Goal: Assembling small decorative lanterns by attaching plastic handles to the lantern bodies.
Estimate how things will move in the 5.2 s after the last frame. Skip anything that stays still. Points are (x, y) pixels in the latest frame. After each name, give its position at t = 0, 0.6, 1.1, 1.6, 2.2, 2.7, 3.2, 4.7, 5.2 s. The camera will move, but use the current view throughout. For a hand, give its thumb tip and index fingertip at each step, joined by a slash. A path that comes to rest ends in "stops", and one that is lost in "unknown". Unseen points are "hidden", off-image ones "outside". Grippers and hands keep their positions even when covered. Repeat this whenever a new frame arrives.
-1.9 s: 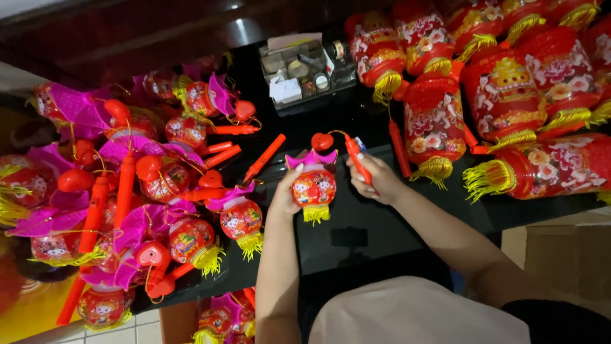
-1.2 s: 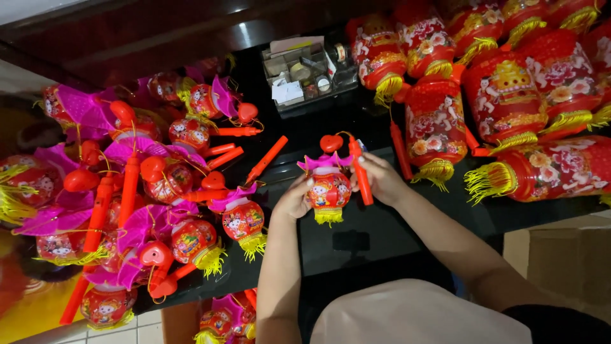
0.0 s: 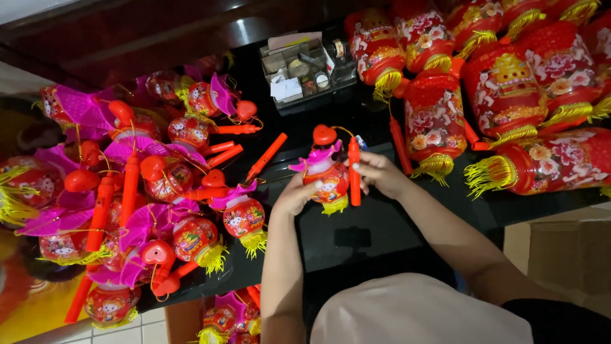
small round red lantern with magenta roof and yellow tassel: (327, 179) (336, 196) (328, 203) (301, 196) (276, 199) stops
red plastic handle tube: (354, 176) (360, 179) (369, 190) (358, 176) (360, 171) (346, 162) (353, 163) (353, 159) (350, 167)
left hand: (324, 181)/(330, 167) (335, 204)/(345, 206) (340, 224)/(317, 177) (299, 185)/(289, 185) (358, 170)/(334, 158) (333, 157)/(333, 143) (333, 158)/(335, 144) (327, 155)/(329, 145) (326, 152)/(331, 148)
right hand: (353, 167)/(346, 160) (372, 199)/(356, 193) (368, 200)/(355, 174) (350, 163)/(342, 166) (358, 166)/(351, 158) (354, 168)/(346, 163) (351, 170)/(348, 159) (355, 166)/(356, 155) (351, 172)/(354, 168)

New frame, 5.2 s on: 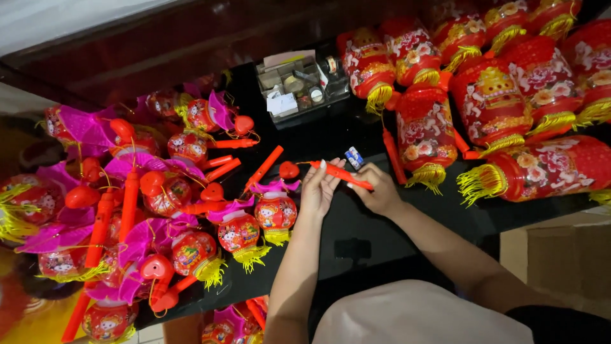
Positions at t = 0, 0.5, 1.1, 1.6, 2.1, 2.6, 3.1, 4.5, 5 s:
red plastic handle tube: (348, 178) (346, 177) (330, 163) (319, 169) (323, 170) (326, 169) (337, 174) stops
pair of blue and white batteries: (354, 158) (354, 158) (354, 158) (356, 162) (357, 166) (358, 170) (359, 153) (358, 165) (360, 147)
left hand: (325, 163)/(329, 159) (322, 162)/(324, 164) (321, 162)/(331, 168) (313, 162)/(313, 165) (320, 161)/(319, 165) (323, 162)/(321, 166) (336, 167)/(333, 172) (339, 169)/(336, 172) (343, 169)/(338, 171)
right hand: (350, 183)/(352, 178) (350, 182)/(348, 172) (336, 183)/(331, 172) (326, 162)/(330, 136) (334, 162)/(342, 155) (346, 158)/(347, 161) (356, 148)/(352, 134) (355, 156)/(342, 144) (360, 145)/(365, 133)

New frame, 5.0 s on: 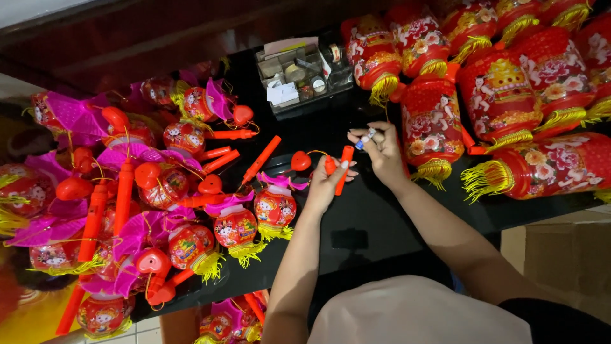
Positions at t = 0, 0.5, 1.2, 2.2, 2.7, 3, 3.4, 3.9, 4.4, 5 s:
pair of blue and white batteries: (364, 140) (359, 144) (341, 146) hidden hidden hidden hidden hidden hidden hidden
left hand: (346, 163)/(340, 165) (354, 168)/(347, 168) (342, 163)/(337, 164) (328, 154)/(326, 147) (335, 155)/(330, 142) (332, 153)/(332, 147) (331, 155)/(325, 142) (334, 156)/(334, 142) (335, 155)/(338, 145) (338, 161)/(345, 150)
right hand: (363, 138)/(369, 126) (359, 141)/(364, 129) (345, 157)/(338, 149) (340, 169)/(338, 156) (348, 164)/(347, 149) (345, 173)/(345, 159) (343, 175)/(347, 155) (348, 161)/(339, 160) (348, 160)/(340, 160) (352, 162)/(343, 180)

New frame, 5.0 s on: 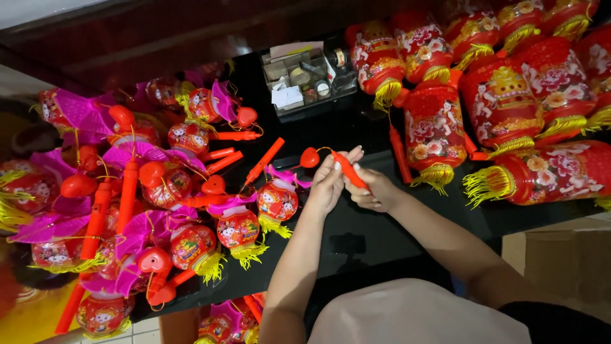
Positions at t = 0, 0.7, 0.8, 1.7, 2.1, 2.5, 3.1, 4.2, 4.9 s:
small round red lantern with magenta roof and yellow tassel: (277, 201) (308, 176) (309, 181) (337, 175) (330, 176) (331, 183) (325, 186) (325, 179) (323, 179)
red plastic handle tube: (352, 175) (367, 163) (366, 163) (367, 158) (366, 160) (367, 168) (366, 175) (368, 168) (364, 169)
left hand: (341, 162)/(348, 151) (329, 170)/(310, 148) (320, 168)/(292, 141) (319, 174)/(322, 157) (317, 178)/(316, 155) (316, 172)/(326, 163) (312, 178)/(325, 169) (306, 168)/(316, 159) (306, 169)/(314, 159)
right hand: (355, 164)/(346, 182) (363, 154)/(353, 157) (364, 151)/(357, 165) (367, 147)/(360, 164) (366, 148)/(356, 159) (365, 147)/(356, 169) (362, 152)/(362, 170) (364, 147)/(353, 164) (358, 154)/(348, 157)

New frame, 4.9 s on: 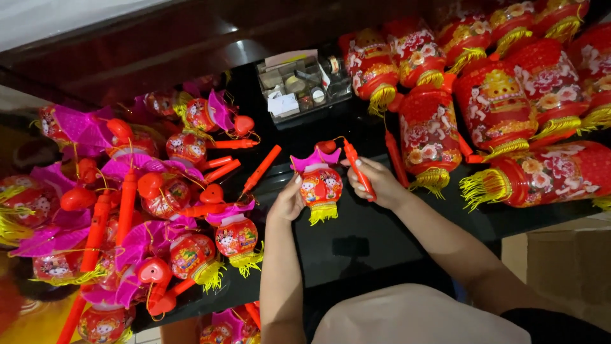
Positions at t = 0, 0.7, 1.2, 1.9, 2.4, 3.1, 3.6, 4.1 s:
small round red lantern with magenta roof and yellow tassel: (321, 185) (323, 185) (325, 186) (355, 240) (364, 270) (344, 240) (311, 213) (311, 213)
red plastic handle tube: (361, 175) (361, 179) (363, 176) (381, 197) (370, 210) (370, 194) (364, 189) (364, 191)
left hand: (303, 175)/(312, 166) (307, 182)/(311, 166) (307, 183)/(313, 171) (352, 239)/(334, 192) (344, 252)/(355, 257) (329, 208)/(328, 198) (326, 209)/(320, 204) (353, 170)/(357, 159)
right hand: (355, 161)/(344, 163) (354, 165)/(350, 176) (357, 160)/(351, 171) (368, 202)/(368, 199) (385, 241)/(375, 234) (368, 173)/(364, 203) (360, 180)/(360, 192) (359, 182)/(354, 192)

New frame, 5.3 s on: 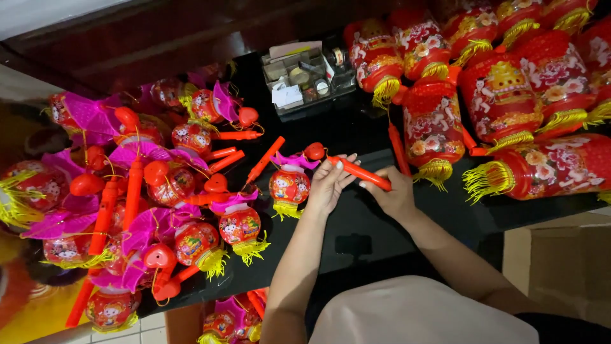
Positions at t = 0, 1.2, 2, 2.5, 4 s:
red plastic handle tube: (365, 175) (366, 174) (367, 172) (346, 192) (343, 172)
left hand: (342, 163)/(346, 155) (340, 162)/(343, 155) (340, 160)/(344, 156) (331, 156)/(337, 155) (332, 155)/(338, 153)
right hand: (363, 182)/(372, 179) (372, 177)/(377, 185) (369, 177)/(371, 175) (352, 204)/(340, 204) (336, 184)/(340, 161)

